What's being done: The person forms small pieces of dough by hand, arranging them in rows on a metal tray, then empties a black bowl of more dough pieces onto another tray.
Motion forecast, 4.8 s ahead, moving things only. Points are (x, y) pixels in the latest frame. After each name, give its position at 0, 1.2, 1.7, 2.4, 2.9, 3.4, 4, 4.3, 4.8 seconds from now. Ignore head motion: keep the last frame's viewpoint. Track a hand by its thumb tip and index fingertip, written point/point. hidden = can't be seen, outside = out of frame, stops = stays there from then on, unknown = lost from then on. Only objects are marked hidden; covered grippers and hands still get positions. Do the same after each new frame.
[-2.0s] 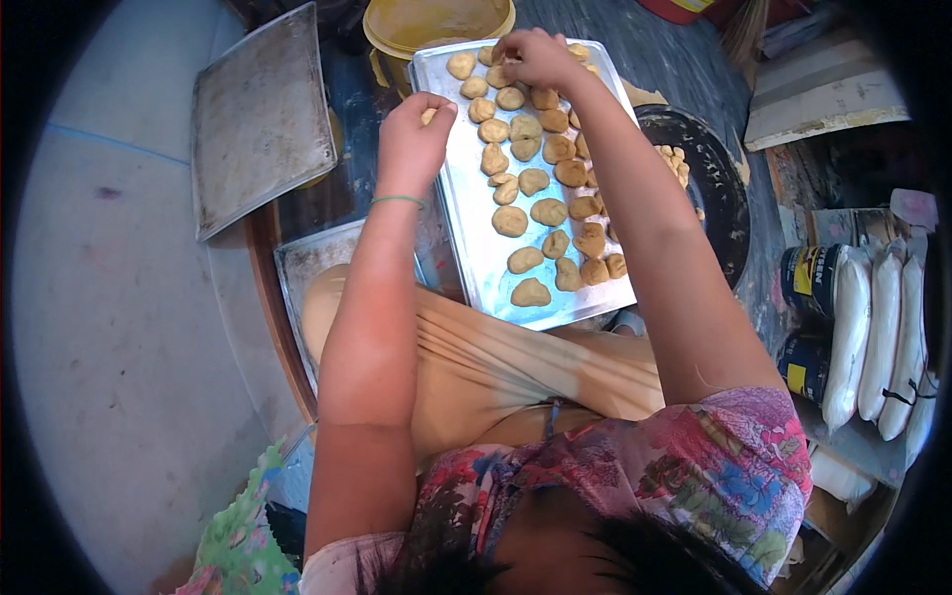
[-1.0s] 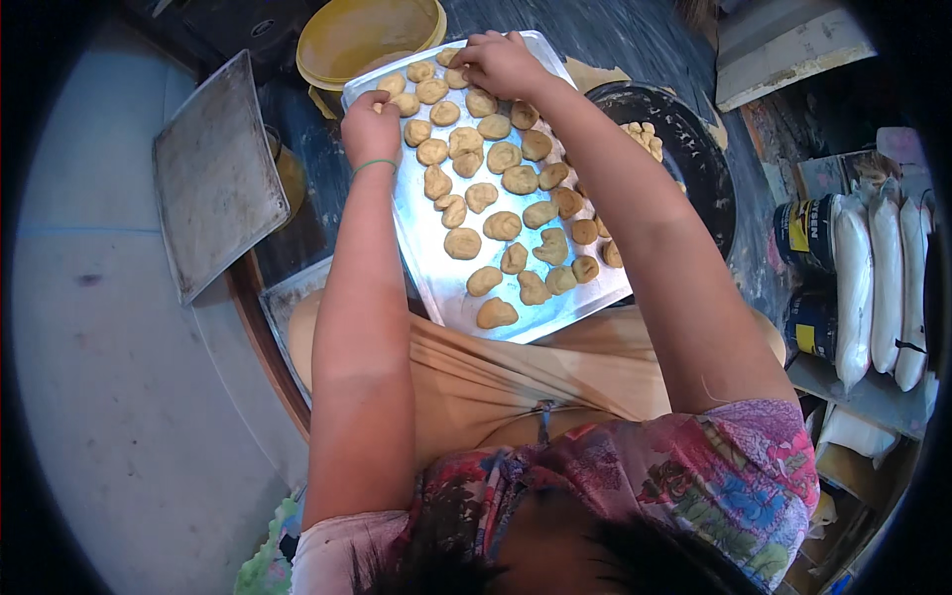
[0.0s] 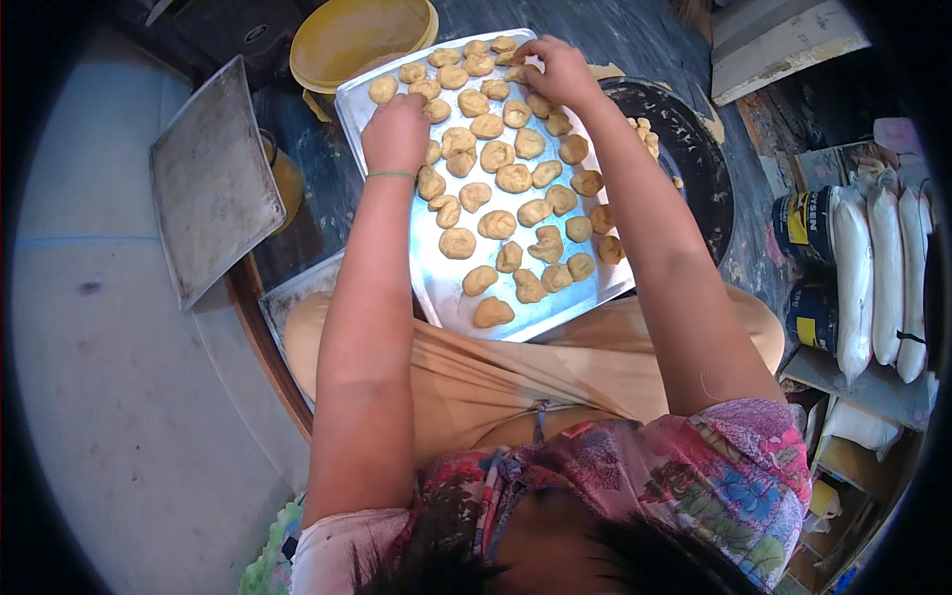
left hand: (419, 113)/(416, 103) (406, 136)/(396, 105) (412, 150)/(393, 136) (436, 131)/(438, 118) (436, 172)/(425, 161) (422, 163)/(408, 155) (446, 166)/(442, 155) (451, 206)/(438, 190) (462, 189)/(457, 183)
right hand: (518, 71)/(513, 57) (453, 119)/(437, 105) (479, 119)/(472, 99) (516, 100)/(507, 82) (543, 112)/(540, 88) (525, 143)/(517, 125) (508, 142)/(499, 122) (516, 167)/(505, 145) (552, 146)/(551, 131)

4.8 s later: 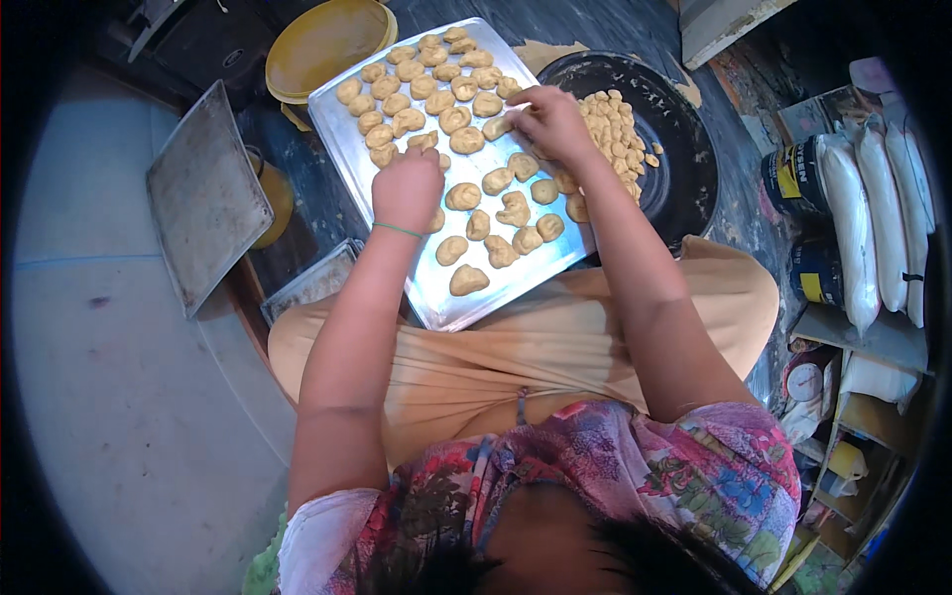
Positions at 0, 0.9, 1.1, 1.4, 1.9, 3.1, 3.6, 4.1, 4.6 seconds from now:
pear-shaped dough piece: (467, 280) (467, 280) (467, 280) (467, 280) (467, 280) (467, 280) (467, 280) (473, 277) (468, 255)
round dough piece: (434, 219) (423, 198) (424, 191) (427, 180) (431, 163) stops
oval dough piece: (451, 250) (451, 250) (451, 250) (451, 250) (453, 248) (419, 201) stops
small oval dough piece: (478, 225) (478, 225) (478, 225) (478, 225) (478, 225) (470, 203) stops
left hand: (434, 169)/(429, 164) (423, 191)/(410, 188) (457, 196)/(445, 190) (447, 187)/(438, 184) (448, 243)/(437, 226) (461, 215)/(461, 205) (480, 235)/(478, 223) (471, 279)/(468, 257) (472, 252)/(464, 233)
right hand: (517, 119)/(515, 105) (540, 149)/(528, 128) (528, 156)/(516, 139) (502, 174)/(491, 159) (485, 174)/(471, 150) (538, 184)/(530, 163) (566, 174)/(562, 151) (576, 218)/(574, 181) (561, 220)/(553, 190)

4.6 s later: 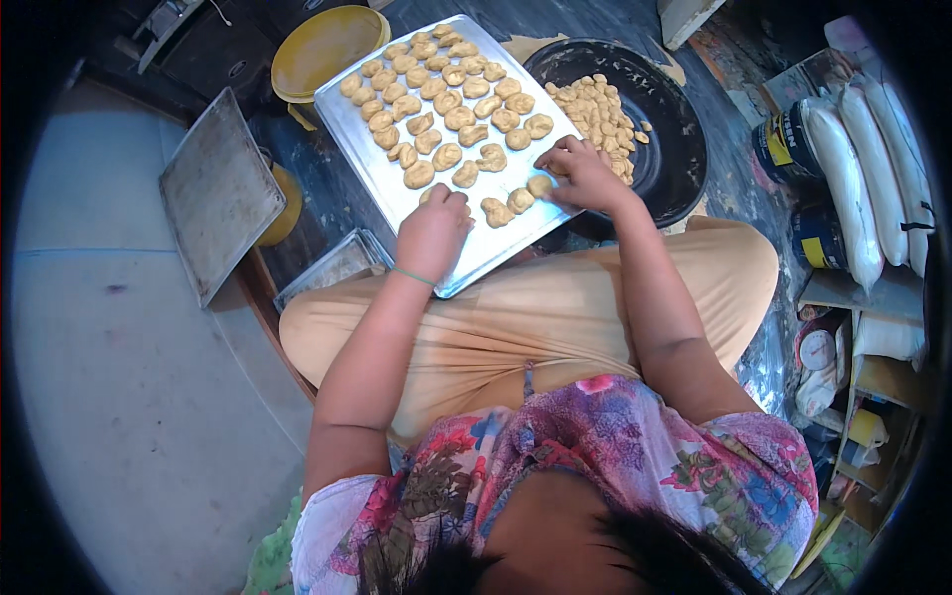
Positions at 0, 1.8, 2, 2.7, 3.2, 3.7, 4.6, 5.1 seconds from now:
pear-shaped dough piece: (466, 220) (438, 199) stops
lumpy dough piece: (497, 213) (497, 213) (497, 213) (497, 213) (492, 171) hidden hidden hidden
small round dough piece: (540, 186) (531, 165) stops
left hand: (470, 220)/(462, 203) (459, 248)/(454, 230) (471, 247)/(464, 231) (473, 237)/(458, 214) (494, 243)/(487, 218) (510, 210)/(497, 182) (522, 220)/(515, 201) (541, 211)/(544, 187)
right hand: (552, 187)/(542, 161) (533, 195)/(527, 167) (554, 154)/(552, 129) (532, 190)/(532, 165) (600, 208)/(623, 198) (624, 167)/(619, 157) (550, 213)/(527, 189) (569, 176)/(571, 158)

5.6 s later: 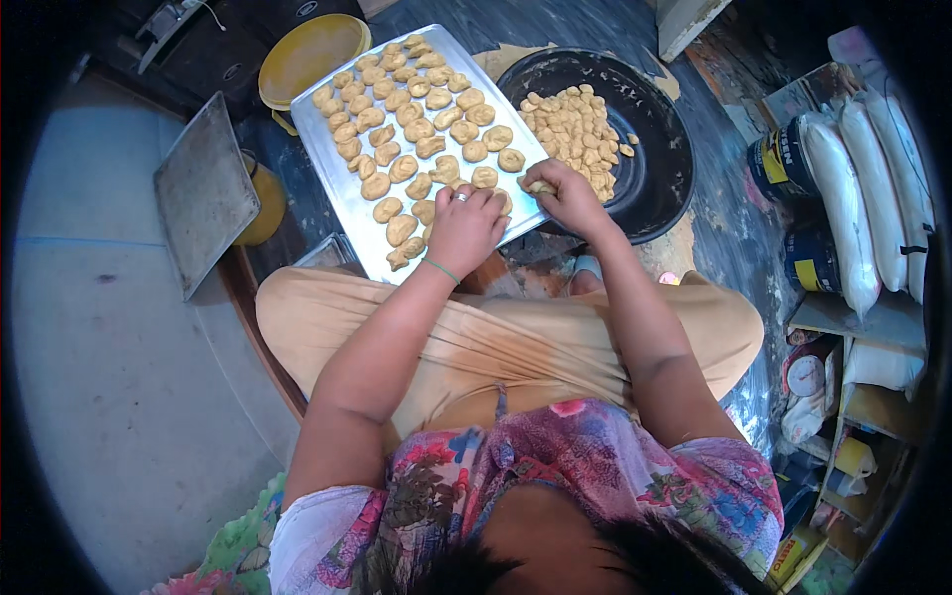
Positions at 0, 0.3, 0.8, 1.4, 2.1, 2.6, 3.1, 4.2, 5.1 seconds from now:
stained metal baking tray: (327, 254) (327, 254) (327, 254) (327, 254) (327, 254) (327, 254) (327, 254) (327, 254) (289, 382)
left hand: (500, 216)/(500, 197) (504, 212)/(500, 191) (416, 174)/(405, 164) (387, 175)/(379, 168) (390, 239)/(381, 229) (420, 264)/(409, 254) (278, 239)/(258, 238) (346, 355)/(346, 383) (304, 426)/(300, 434)
right hand: (539, 195)/(527, 184) (533, 176)/(522, 149) (501, 127)/(495, 103) (463, 84)/(467, 71) (422, 77)/(427, 69) (464, 232)/(450, 219) (487, 139)/(493, 118) (301, 376)/(288, 364) (295, 374)/(282, 359)

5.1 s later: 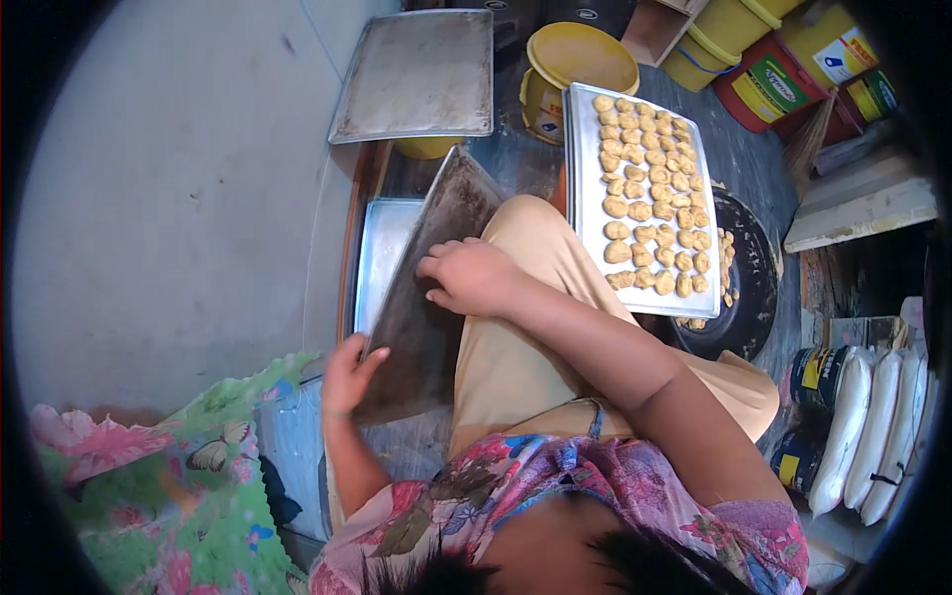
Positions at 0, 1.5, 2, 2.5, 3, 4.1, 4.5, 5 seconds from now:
stained metal baking tray: (424, 297) (430, 78) stops
shiny metal baking tray: (387, 260) (414, 290) (426, 282) (416, 284) (256, 136) (634, 210) (629, 213) (631, 202)
left hand: (381, 345)/(363, 349) (370, 317)/(344, 311) (411, 311)/(374, 307) (397, 321)/(381, 324) (176, 328)/(144, 306) (563, 185)/(552, 164) (549, 187)/(540, 162) (745, 251)/(743, 242)
right hand: (436, 295)/(428, 271) (406, 229)/(400, 210) (430, 211)/(431, 204) (426, 212)/(420, 195) (571, 125)/(574, 92) (703, 251)/(713, 239) (633, 181)/(661, 156) (720, 306)/(717, 310)

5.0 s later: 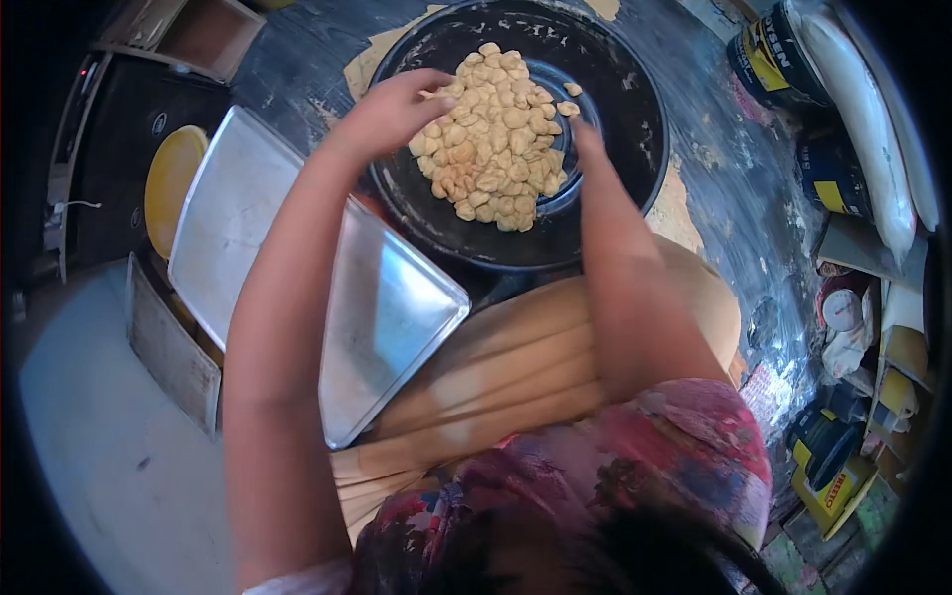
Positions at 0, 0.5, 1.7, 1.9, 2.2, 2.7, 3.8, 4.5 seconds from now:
handful of dough pieces: (498, 186) (471, 205) (407, 108) (222, 297) (247, 331) (248, 342) stops
left hand: (419, 114)/(413, 96) (442, 172)/(409, 189) (406, 10)/(388, 33) (190, 95)/(220, 102) (226, 294)/(227, 277) (189, 281)/(183, 263) (190, 235)/(179, 219) (195, 200)/(184, 171)
right hand: (528, 119)/(534, 119) (487, 185)/(491, 205) (434, 33)/(379, 45) (253, 81)/(212, 122) (245, 286)/(257, 226) (225, 263)/(214, 242) (198, 189)/(191, 171) (178, 188)/(169, 178)

